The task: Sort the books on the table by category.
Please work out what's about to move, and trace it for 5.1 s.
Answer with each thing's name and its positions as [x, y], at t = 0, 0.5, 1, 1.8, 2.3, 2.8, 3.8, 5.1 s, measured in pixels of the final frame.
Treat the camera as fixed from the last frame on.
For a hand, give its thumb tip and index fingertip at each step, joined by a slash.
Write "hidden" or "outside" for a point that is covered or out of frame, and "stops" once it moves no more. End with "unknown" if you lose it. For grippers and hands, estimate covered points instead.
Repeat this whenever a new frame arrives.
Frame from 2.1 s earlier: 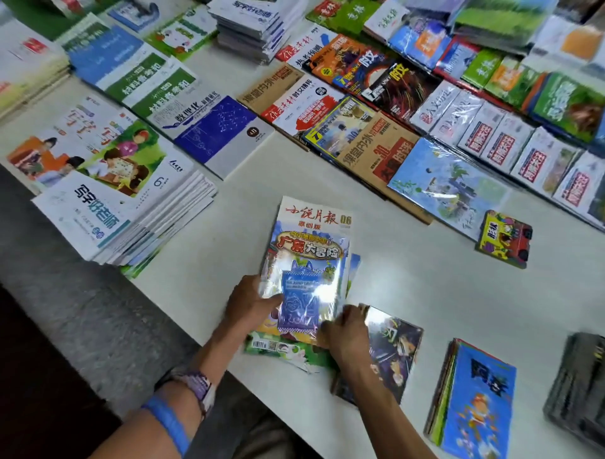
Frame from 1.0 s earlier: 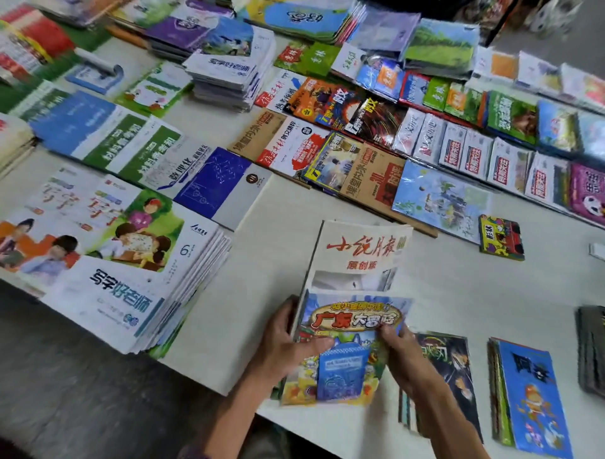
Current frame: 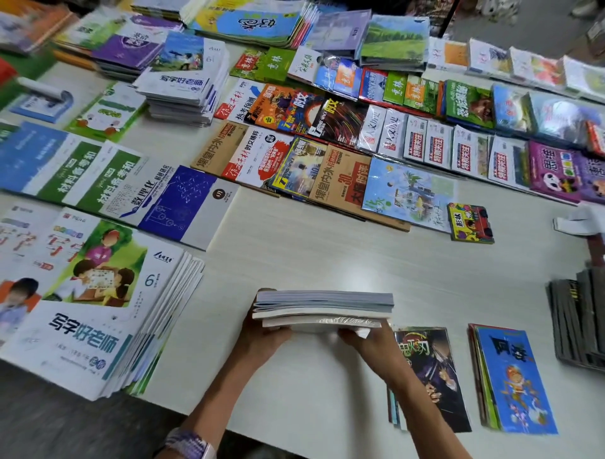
stack of magazines with colorful cartoon cover: [323, 310] [320, 340] [320, 349] [317, 352] [317, 352] [317, 352] [317, 352] [329, 349]
stack of comics with blue cartoon cover: [513, 379] [513, 379] [513, 379] [502, 383] [497, 411] [492, 399] stops
manga stack with orange volume 5 cover: [591, 312] [591, 312] [591, 312] [591, 312] [591, 312] [591, 312] outside outside
manga stack with dark volume 29 cover: [563, 320] [563, 320] [563, 320] [563, 320] [563, 320] [563, 320] outside [577, 402]
left hand: [287, 328]/[287, 299] [301, 321]/[301, 316] [352, 364]/[357, 343] [437, 419]/[399, 365] [454, 397]/[435, 353] outside/[590, 354] outside [311, 372]/[283, 357]
right hand: [342, 332]/[346, 306] [350, 333]/[344, 337] [404, 370]/[405, 357] [480, 354]/[505, 324] [515, 383]/[531, 367] outside outside [356, 417]/[359, 395]

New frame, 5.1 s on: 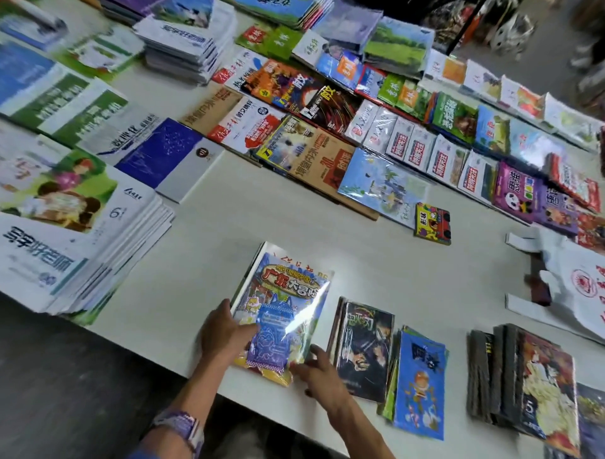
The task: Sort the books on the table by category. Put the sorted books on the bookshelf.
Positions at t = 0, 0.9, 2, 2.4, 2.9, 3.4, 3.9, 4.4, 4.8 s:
stack of magazines with colorful cartoon cover: [281, 312] [238, 379] hidden hidden hidden hidden hidden hidden hidden
left hand: [259, 326]/[235, 311] [242, 433]/[214, 424] unknown
right hand: [292, 371]/[299, 354] [275, 419]/[269, 408] unknown

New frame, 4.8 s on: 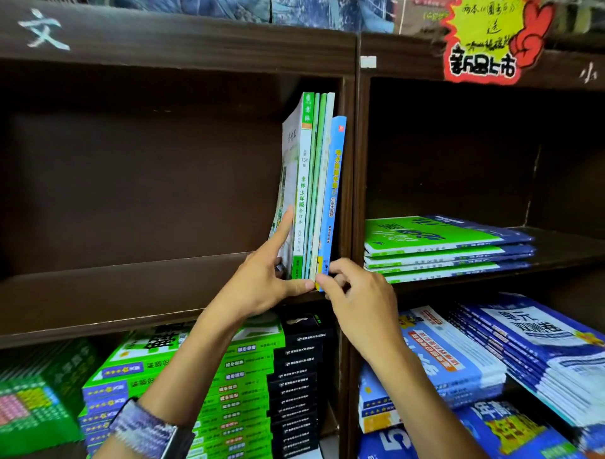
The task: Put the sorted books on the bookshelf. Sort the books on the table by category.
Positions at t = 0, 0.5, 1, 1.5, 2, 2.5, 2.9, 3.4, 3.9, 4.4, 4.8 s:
stack of magazines with colorful cartoon cover: [310, 189] [308, 186] [263, 283] stops
left hand: [311, 284]/[294, 206] [318, 279]/[292, 204] [327, 315]/[297, 243] outside unknown
right hand: [316, 269]/[325, 278] [320, 276]/[322, 289] [312, 382]/[327, 329] outside unknown

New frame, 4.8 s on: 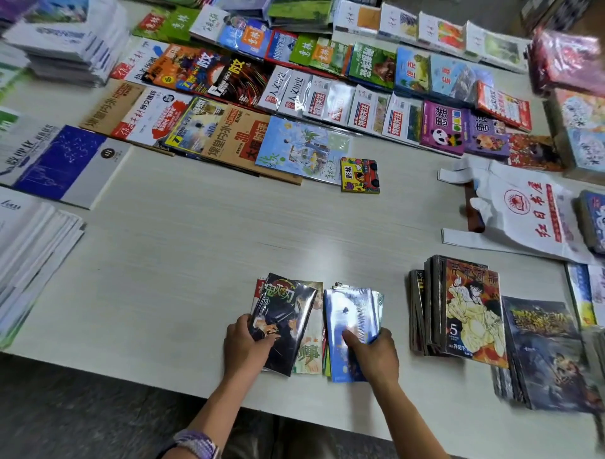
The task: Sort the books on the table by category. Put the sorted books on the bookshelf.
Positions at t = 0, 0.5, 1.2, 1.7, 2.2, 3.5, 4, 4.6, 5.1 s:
stack of comics with black Demon Slayer cover: [285, 324] [280, 324] [272, 316] stops
stack of dark fantasy books with gold title: [543, 353] [543, 353] [540, 351] [544, 356] outside hidden hidden hidden hidden
left hand: [273, 334]/[259, 319] [306, 352]/[302, 323] [589, 387]/[576, 358] [550, 370]/[518, 361] outside/[562, 349] unknown
right hand: [340, 332]/[361, 343] [407, 395]/[424, 377] [559, 359]/[577, 355] [562, 363]/[565, 365] outside/[594, 369] unknown

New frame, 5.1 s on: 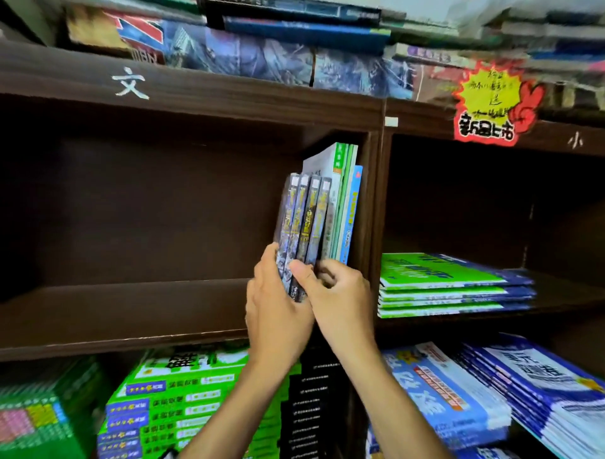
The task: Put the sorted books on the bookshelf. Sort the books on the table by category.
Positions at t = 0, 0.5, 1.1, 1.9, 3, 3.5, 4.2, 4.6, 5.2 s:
stack of dark fantasy books with gold title: [302, 235] [306, 243] [296, 237] [284, 245] stops
left hand: [312, 276]/[284, 243] [305, 293]/[283, 239] [286, 300]/[281, 242] [309, 348]/[293, 278] unknown
right hand: [288, 260]/[304, 275] [305, 282]/[318, 299] [293, 309]/[311, 293] outside unknown

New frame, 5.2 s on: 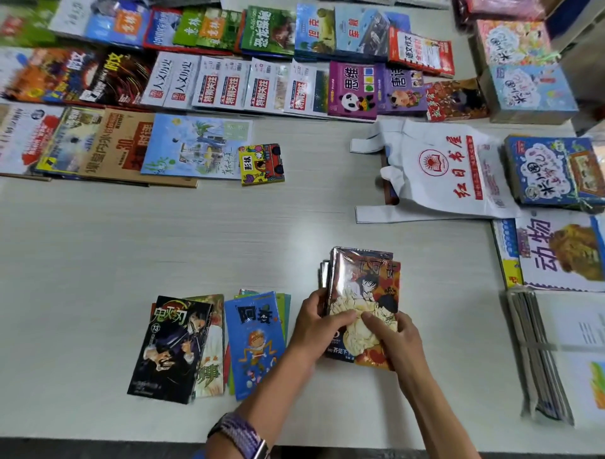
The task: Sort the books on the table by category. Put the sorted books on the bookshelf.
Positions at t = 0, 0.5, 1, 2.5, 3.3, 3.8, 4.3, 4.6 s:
manga stack with orange volume 5 cover: [363, 308] [321, 325] [295, 338] hidden hidden hidden hidden hidden
manga stack with dark volume 29 cover: [324, 279] [324, 279] [353, 307] outside hidden hidden hidden hidden
left hand: [355, 313]/[342, 295] [314, 332]/[299, 312] [300, 335]/[273, 316] unknown
right hand: [360, 316]/[371, 309] [354, 317]/[353, 311] [347, 314]/[362, 320] outside unknown

